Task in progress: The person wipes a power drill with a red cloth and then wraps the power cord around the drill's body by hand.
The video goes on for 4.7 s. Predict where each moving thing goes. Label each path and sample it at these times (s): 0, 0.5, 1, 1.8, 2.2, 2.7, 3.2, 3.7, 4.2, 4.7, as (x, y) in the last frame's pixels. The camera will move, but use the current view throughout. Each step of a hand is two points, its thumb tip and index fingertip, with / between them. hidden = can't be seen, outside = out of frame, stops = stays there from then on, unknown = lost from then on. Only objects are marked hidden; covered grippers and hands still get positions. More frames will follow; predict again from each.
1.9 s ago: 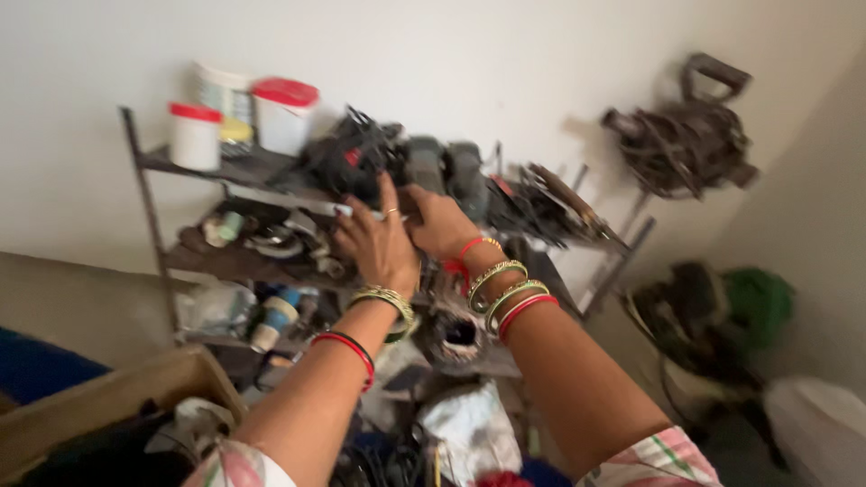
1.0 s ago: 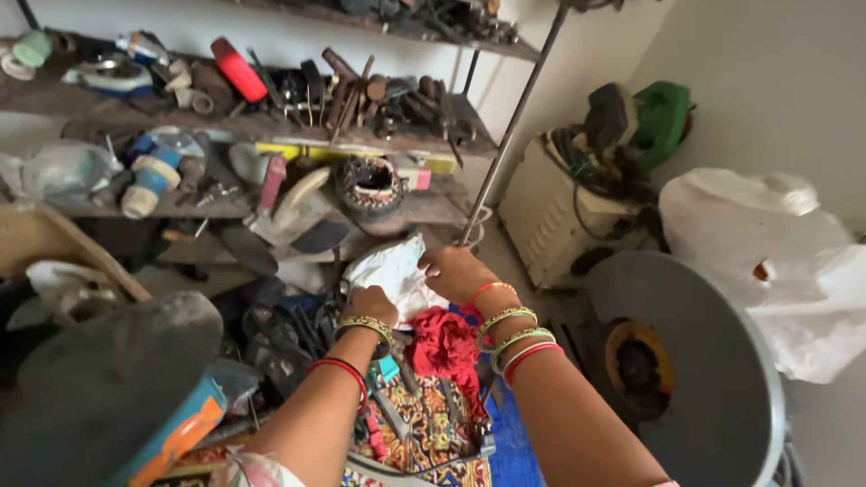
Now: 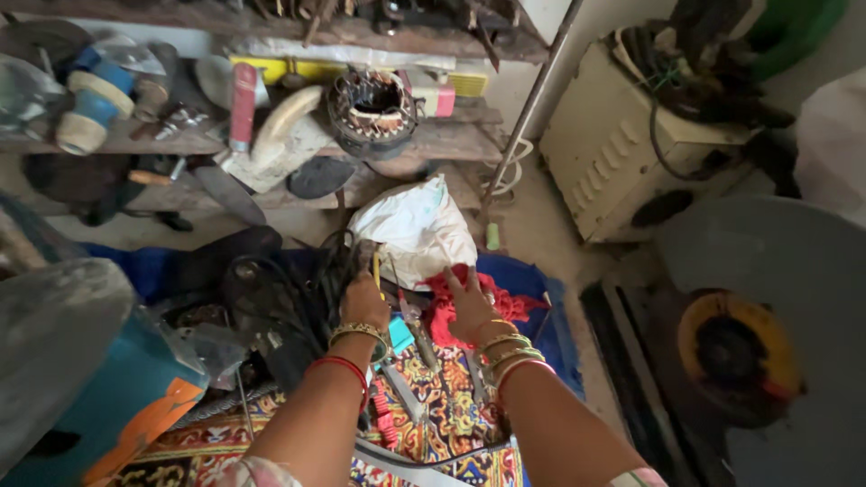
red cloth: (457, 308) (453, 325) (440, 262) (407, 67) (431, 128) (437, 254) (465, 259) (458, 249) (454, 254) (497, 275)
hammer with dark metal head: (363, 258) (359, 265) (396, 256) (403, 226) (411, 191) hidden hidden hidden hidden hidden
left hand: (375, 295)/(370, 284) (372, 295)/(349, 283) (390, 292)/(399, 288) (414, 162)/(427, 153) (445, 205)/(452, 173) (475, 301)/(477, 261) (479, 309)/(468, 287) (469, 287)/(456, 272) (464, 303)/(451, 282) (495, 319)/(484, 303)
right hand: (452, 326)/(447, 269) (456, 327)/(467, 309) (459, 230)/(462, 245) (401, 75)/(430, 55) (519, 10)/(483, 72) (418, 304)/(441, 262) (472, 240)/(490, 234) (470, 222)/(488, 213) (452, 236)/(464, 222) (504, 245)/(508, 236)

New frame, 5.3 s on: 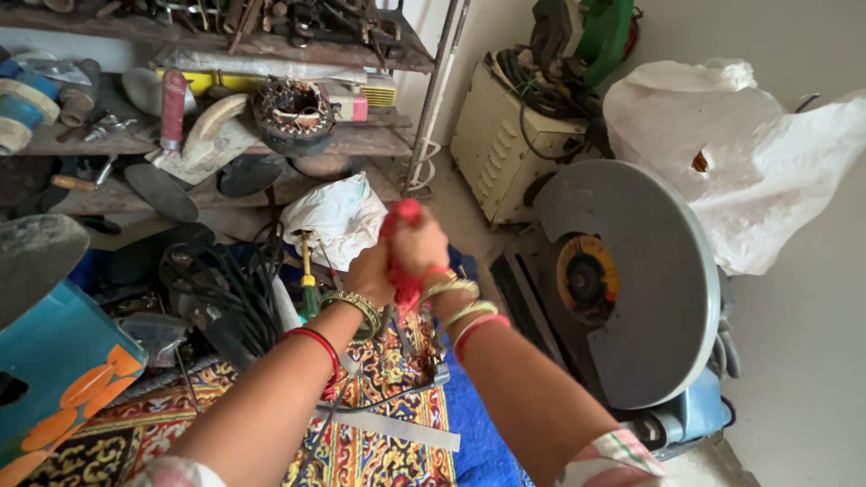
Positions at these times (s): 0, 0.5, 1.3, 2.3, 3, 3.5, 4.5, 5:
red cloth: (403, 254) (394, 203) (402, 227) (392, 246) (416, 294) (375, 293) (375, 332) (378, 323)
hammer with dark metal head: hidden hidden hidden hidden (405, 258) (386, 234) (371, 254) (363, 253)
left hand: (396, 275)/(390, 254) (391, 254)/(386, 236) (406, 240)/(396, 250) (399, 259)/(385, 256) (398, 281)/(403, 250) (390, 220)/(389, 228) (377, 236)/(362, 230) (371, 229)/(364, 233)
right hand: (400, 213)/(407, 210) (396, 161)/(412, 170) (399, 229)/(420, 218) (384, 225)/(409, 204) (436, 232)/(437, 252) (384, 255)/(393, 267) (382, 295)/(391, 290) (379, 302)/(376, 291)

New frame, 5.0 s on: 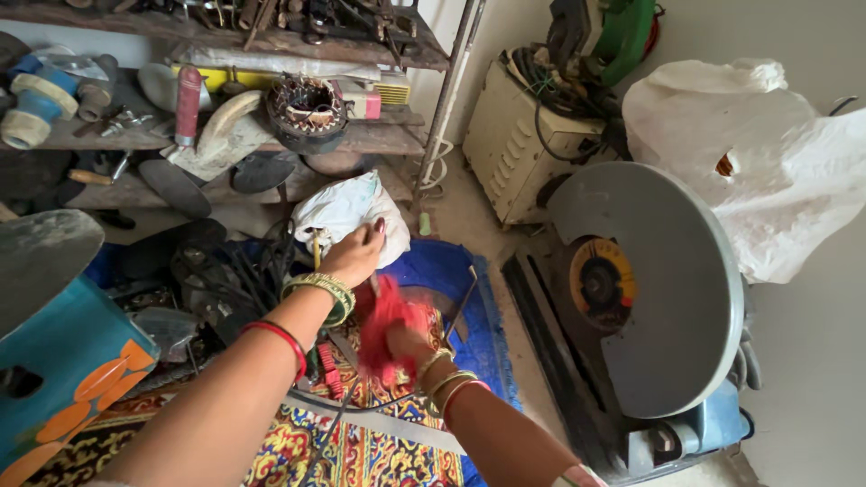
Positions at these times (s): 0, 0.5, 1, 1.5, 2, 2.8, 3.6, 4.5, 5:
red cloth: (386, 327) (379, 332) (388, 330) (378, 333) (384, 327) (399, 237) (406, 252) (426, 289) (415, 261)
hammer with dark metal head: (372, 257) (377, 271) (388, 269) (398, 267) (407, 265) hidden hidden hidden hidden
left hand: (381, 234)/(374, 237) (404, 242)/(400, 250) (401, 232)/(380, 209) (403, 239)/(377, 211) (411, 243)/(390, 229) (386, 227)/(360, 200) (413, 240)/(386, 202) (425, 254)/(397, 202) (417, 244)/(392, 213)
right hand: (387, 307)/(385, 296) (391, 332)/(390, 294) (398, 332)/(391, 286) (388, 337)/(388, 290) (384, 271)/(392, 255) (395, 229)/(395, 217) (400, 264)/(412, 230) (407, 252)/(400, 240) (402, 241)/(404, 230)

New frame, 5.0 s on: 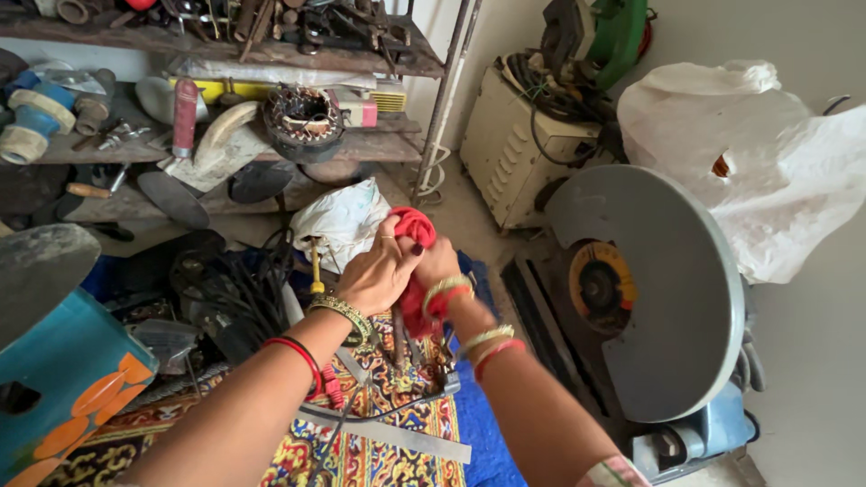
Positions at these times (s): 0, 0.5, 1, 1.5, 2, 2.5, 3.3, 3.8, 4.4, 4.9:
red cloth: (415, 264) (406, 268) (368, 306) (387, 340) (383, 354) (382, 349) (410, 351) (403, 367) (399, 378) (373, 311)
left hand: (417, 247)/(391, 216) (402, 245)/(395, 245) (373, 240)/(359, 247) (411, 227)/(374, 237) (403, 297)/(377, 239) (409, 278)/(384, 256) (426, 268)/(422, 250) (423, 273)/(430, 245) (419, 267)/(417, 243) (389, 241)/(375, 238)
right hand: (402, 244)/(404, 232) (418, 240)/(410, 235) (359, 291)/(371, 266) (380, 313)/(406, 300) (376, 321)/(391, 291) (376, 279)/(383, 274) (402, 277)/(414, 276) (398, 283)/(410, 277) (380, 320)/(393, 305) (374, 297)/(385, 250)

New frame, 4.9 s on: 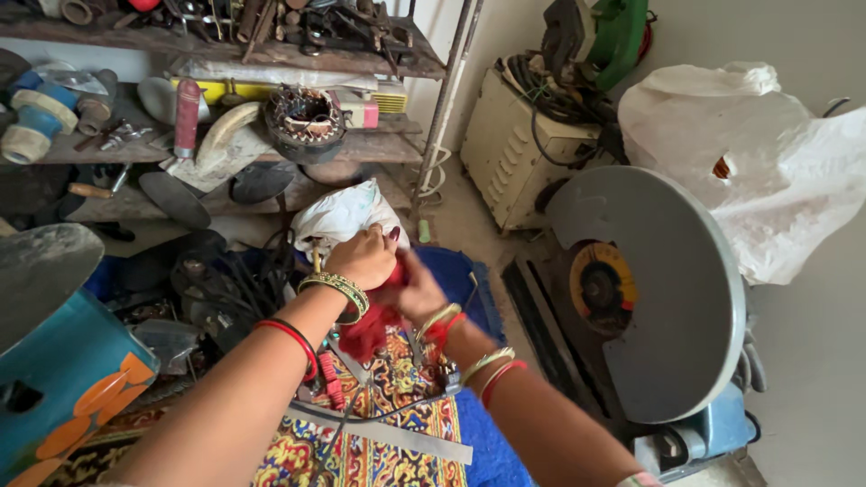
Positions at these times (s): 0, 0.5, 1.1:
red cloth: (375, 311) (378, 354) (388, 329)
hammer with dark metal head: hidden (380, 255) (408, 253)
left hand: (391, 241)/(377, 239) (385, 273)/(376, 245) (411, 266)/(398, 243)
right hand: (376, 297)/(386, 250) (376, 350)/(392, 302) (389, 273)/(409, 259)

